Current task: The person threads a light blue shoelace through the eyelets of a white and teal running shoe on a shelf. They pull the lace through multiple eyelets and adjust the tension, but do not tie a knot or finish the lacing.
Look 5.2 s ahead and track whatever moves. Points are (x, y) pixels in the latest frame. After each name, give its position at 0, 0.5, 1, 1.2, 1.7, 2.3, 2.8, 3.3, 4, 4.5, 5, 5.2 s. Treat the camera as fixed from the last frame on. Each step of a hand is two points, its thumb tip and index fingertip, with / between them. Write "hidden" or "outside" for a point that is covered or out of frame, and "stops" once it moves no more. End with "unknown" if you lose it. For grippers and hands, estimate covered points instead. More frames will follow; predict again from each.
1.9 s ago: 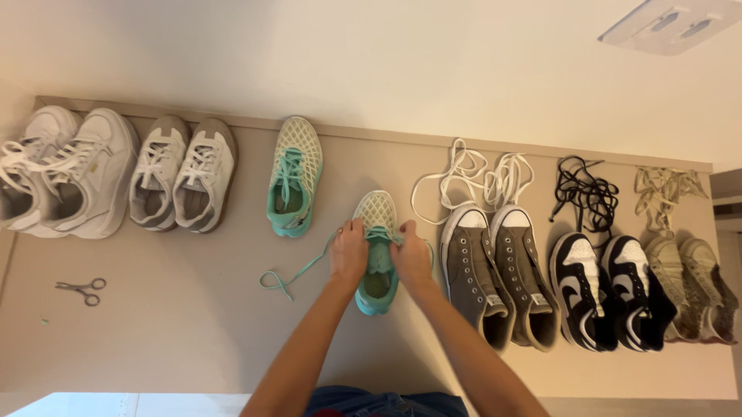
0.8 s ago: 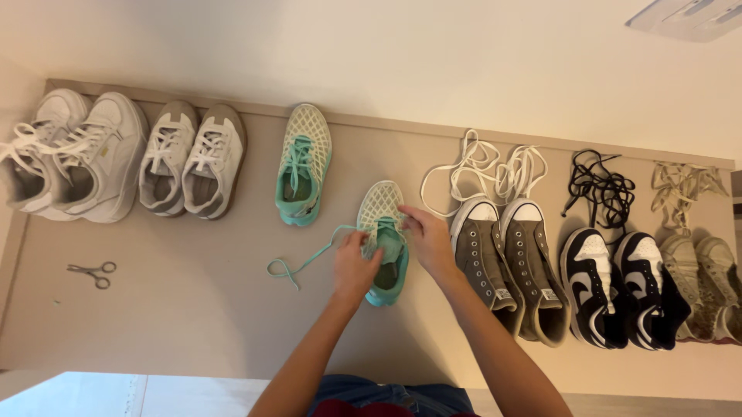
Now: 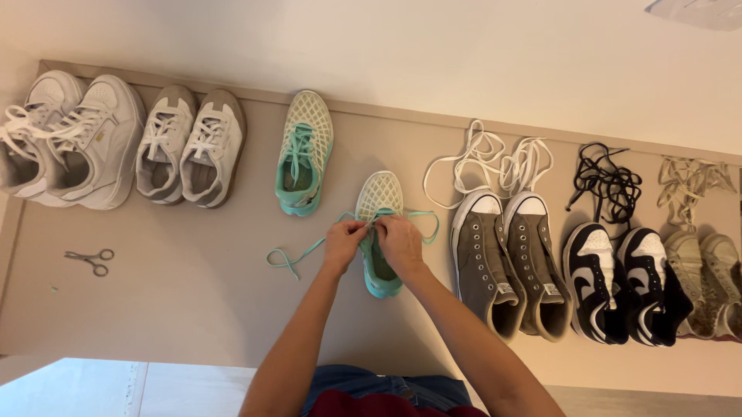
light blue shoelace: (378, 218) (377, 218) (376, 217) (374, 217) (373, 218) (369, 221) (355, 234) (348, 242) (375, 225) (377, 223) (374, 228) (372, 230)
left hand: (367, 228)/(367, 226) (366, 231)/(368, 227) (362, 232)/(367, 225) (363, 233)/(366, 226) (361, 233)/(366, 228) (356, 234)/(364, 229) (326, 243)/(330, 242) (184, 344)/(188, 345) (375, 239)/(378, 232) (376, 238)/(370, 231) (361, 245)/(358, 248) (357, 243)/(355, 249)
right hand: (378, 225)/(379, 225) (378, 225)/(379, 225) (379, 225)/(380, 226) (375, 229)/(377, 229) (372, 230)/(372, 229) (368, 230)/(370, 232) (372, 230)/(375, 231) (379, 233)/(380, 233) (396, 238)/(392, 222) (403, 234)/(398, 219) (397, 235)/(397, 224) (396, 232)/(404, 234)

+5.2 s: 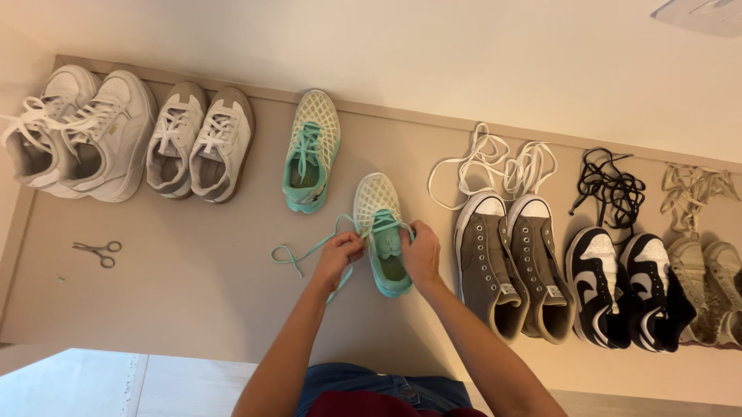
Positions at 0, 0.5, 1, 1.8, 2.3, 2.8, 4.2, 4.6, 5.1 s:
white and teal running shoe: (384, 235) (389, 229) (392, 238) stops
light blue shoelace: (378, 226) (386, 218) (387, 224) (384, 223) (372, 219) (372, 213) (398, 194) (406, 197) (406, 199)
left hand: (363, 238)/(361, 245) (367, 224)/(369, 230) (368, 231)/(365, 238) (375, 221)/(377, 216) (372, 204)/(368, 203) (351, 220)/(361, 194) (396, 181)/(400, 177) (444, 91)/(452, 112) (471, 75)/(474, 77)
right hand: (401, 228)/(409, 231) (405, 226)/(411, 224) (403, 236)/(411, 226) (408, 239)/(411, 227) (375, 214)/(377, 209) (378, 207)/(373, 200) (470, 95)/(457, 105) (462, 98)/(451, 108) (486, 63)/(485, 37)

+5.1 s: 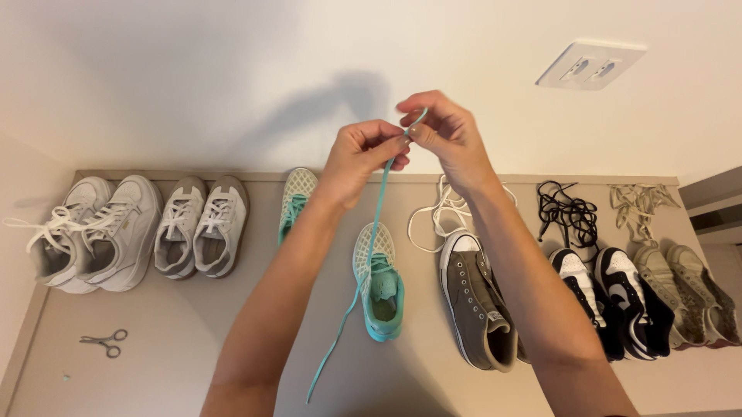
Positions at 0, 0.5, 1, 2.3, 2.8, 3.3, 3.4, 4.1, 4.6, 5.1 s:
light blue shoelace: (376, 232) (378, 231) (367, 263) (379, 257) (380, 257) (381, 257) (380, 256) (381, 258) (379, 260) (383, 265)
left hand: (403, 137)/(407, 139) (402, 121)/(417, 130) (375, 210)/(378, 206) (391, 268)/(387, 267) (390, 264)/(386, 267) (391, 265)/(388, 267) (391, 265)/(389, 266) (390, 269)/(389, 271) (397, 273)/(389, 269) (387, 274)/(383, 280)
right hand: (409, 129)/(405, 114) (406, 115)/(402, 94) (414, 224)/(405, 211) (402, 266)/(397, 267) (401, 268)/(397, 268) (400, 267)/(397, 270) (405, 265)/(397, 269) (401, 271)/(397, 272) (404, 271)/(401, 277) (428, 318)/(423, 323)

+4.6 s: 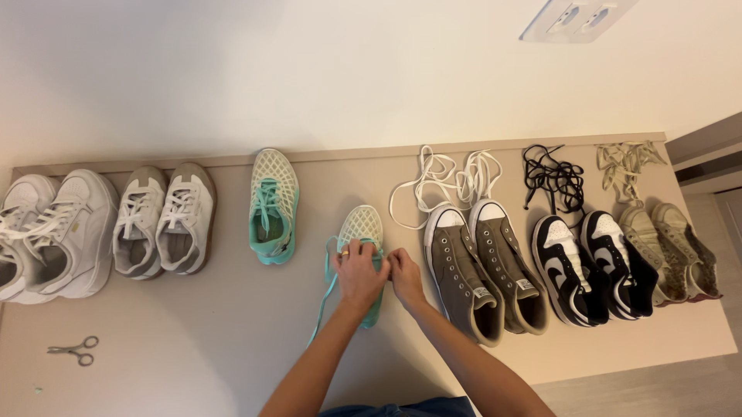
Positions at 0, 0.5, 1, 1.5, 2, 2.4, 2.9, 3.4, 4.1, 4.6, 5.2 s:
left hand: (383, 261)/(374, 257) (373, 263)/(370, 269) (373, 264)/(367, 271) (365, 263)/(357, 251) (352, 263)/(346, 252) (354, 254)/(355, 248) (351, 253)/(350, 249) (362, 261)/(360, 255) (343, 251)/(340, 236) (350, 269)/(352, 253) (349, 238)/(329, 225)
right hand: (391, 256)/(388, 261) (418, 300)/(414, 306) (509, 375)/(506, 375) (375, 272)/(388, 262) (380, 260)/(390, 242) (382, 264)/(382, 253) (379, 254)/(379, 259) (380, 255)/(380, 254) (374, 258)/(373, 248) (376, 270)/(368, 256) (366, 234)/(378, 218)

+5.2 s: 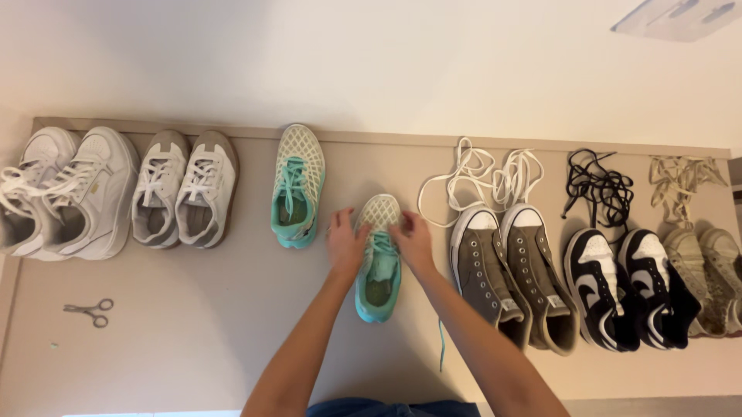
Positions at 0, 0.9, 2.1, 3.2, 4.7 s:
left hand: (372, 228)/(352, 211) (359, 264)/(355, 253) (380, 274)/(370, 279) (382, 268)/(381, 261) (377, 264)/(384, 262)
right hand: (389, 226)/(404, 209) (398, 267)/(396, 249) (389, 260)/(396, 250) (403, 249)/(402, 258) (433, 209)/(425, 207)

